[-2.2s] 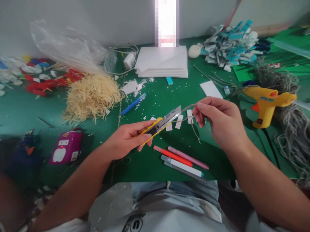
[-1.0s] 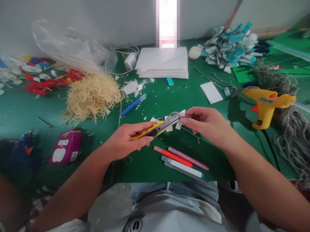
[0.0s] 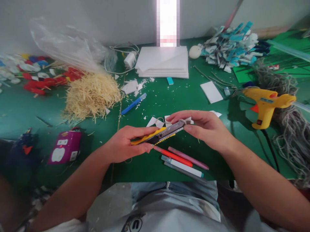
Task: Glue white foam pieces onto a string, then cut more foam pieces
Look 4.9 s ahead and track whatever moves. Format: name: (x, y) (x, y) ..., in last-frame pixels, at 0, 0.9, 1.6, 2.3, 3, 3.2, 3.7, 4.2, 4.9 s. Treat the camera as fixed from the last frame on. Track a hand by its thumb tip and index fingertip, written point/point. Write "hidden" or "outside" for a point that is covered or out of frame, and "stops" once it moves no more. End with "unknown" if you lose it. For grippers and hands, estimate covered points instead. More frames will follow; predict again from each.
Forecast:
yellow utility knife: (154, 136) (152, 132) (151, 127) (133, 113) (127, 106) (127, 103) (139, 116) (135, 119) (135, 119)
longer grey twine piece: (160, 119) (165, 138) (160, 141) (152, 142) (152, 141) (152, 141) (154, 148) (179, 150) (130, 159)
shorter grey twine piece: (189, 133) (188, 133) (185, 132) (193, 133) (192, 132) (192, 132) (198, 130) (195, 128) (195, 137)
left hand: (151, 145)/(161, 131) (157, 132)/(156, 122) (157, 128)/(153, 116) (137, 116)/(132, 110) (131, 112)/(132, 100) (130, 112)/(129, 96) (137, 117)/(140, 103) (180, 157)/(179, 157) (135, 150)/(138, 149)
right hand: (178, 128)/(171, 125) (174, 121)/(175, 127) (173, 126)/(181, 129) (182, 115)/(186, 121) (183, 114)/(184, 119) (182, 115)/(184, 118) (194, 122)/(196, 130) (189, 130)/(188, 137) (189, 184)/(190, 191)

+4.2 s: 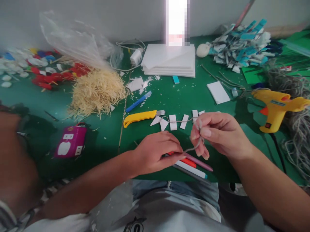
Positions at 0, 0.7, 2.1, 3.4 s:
yellow utility knife: (140, 117) (140, 117) (150, 127) (145, 72)
string with white foam pieces glued on: (185, 121) (185, 121) (185, 121) (179, 105)
longer grey twine piece: (187, 150) (135, 157) (139, 158) (139, 158)
shorter grey twine piece: (200, 129) (198, 137) (198, 157) (198, 157)
left hand: (185, 157)/(183, 157) (139, 148)/(141, 147) (153, 128)/(155, 112) (162, 70)/(156, 76)
right hand: (199, 130)/(196, 137) (193, 184)/(194, 192) (213, 114)/(213, 104) (199, 117)/(200, 110)

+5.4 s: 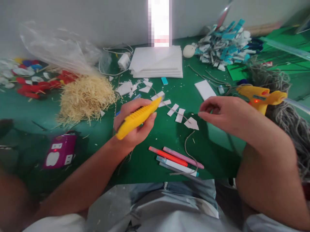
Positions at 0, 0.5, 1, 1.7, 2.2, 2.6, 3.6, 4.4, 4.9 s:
yellow utility knife: (139, 118) (166, 114) (167, 119) (170, 126) (170, 127) (172, 129) (176, 126) (164, 122) (162, 120)
left hand: (153, 112)/(152, 103) (181, 117)/(184, 109) unknown
right hand: (196, 115)/(199, 116) (192, 123)/(190, 117) (197, 123)/(188, 118) (195, 125)/(185, 119) (195, 126)/(186, 120) (196, 123)/(188, 120) (193, 123)/(186, 122) (188, 126)/(184, 121) (186, 126)/(184, 121)

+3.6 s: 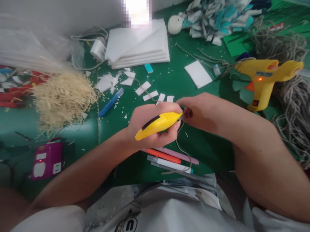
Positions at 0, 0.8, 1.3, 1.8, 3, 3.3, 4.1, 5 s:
yellow utility knife: (158, 124) (143, 120) (140, 119) (143, 124) (146, 126) (145, 131) (129, 132) (124, 131)
left hand: (176, 121)/(183, 115) (162, 120)/(169, 117) (162, 121)/(167, 115) (161, 122)/(169, 118) (164, 122)/(169, 120) (162, 125)/(169, 122) (159, 129)/(158, 119) (156, 124)/(155, 118)
right hand: (185, 115)/(178, 115) (179, 119)/(174, 114) (177, 119)/(174, 113) (177, 119)/(174, 114) (177, 120)/(174, 114) (177, 120)/(175, 114) (173, 122)/(175, 114) (174, 121)/(176, 114)

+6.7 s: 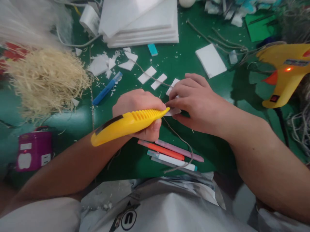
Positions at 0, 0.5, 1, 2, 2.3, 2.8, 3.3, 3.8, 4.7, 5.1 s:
yellow utility knife: (128, 124) (129, 125) (129, 126) (134, 132) (131, 127) (128, 128) (129, 129) (130, 130) (134, 134) (135, 135)
left hand: (166, 123)/(163, 113) (167, 125)/(163, 114) (166, 125)/(164, 113) (168, 127)/(170, 118) (167, 128)/(165, 115) (166, 128)/(164, 116) unknown

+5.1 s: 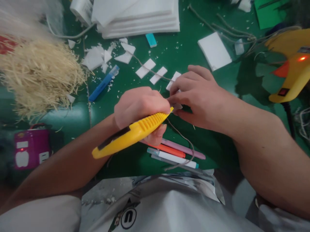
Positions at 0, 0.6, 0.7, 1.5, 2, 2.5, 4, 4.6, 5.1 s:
yellow utility knife: (133, 133) (125, 135) (128, 135) (127, 133) (138, 140) (138, 140) (109, 117) (119, 116) hidden
left hand: (169, 135)/(172, 116) (169, 132)/(163, 120) (168, 132)/(165, 118) (168, 130)/(168, 117) (169, 135)/(172, 121) (168, 133)/(173, 119) (159, 111)/(150, 98) (159, 110)/(156, 101) unknown
right hand: (175, 107)/(167, 107) (174, 107)/(168, 107) (174, 108)/(167, 108) (174, 107)/(167, 107) (175, 108)/(169, 109) (175, 107)/(169, 109) (170, 105)/(168, 107) (167, 106)/(169, 107) (167, 106)/(171, 104)

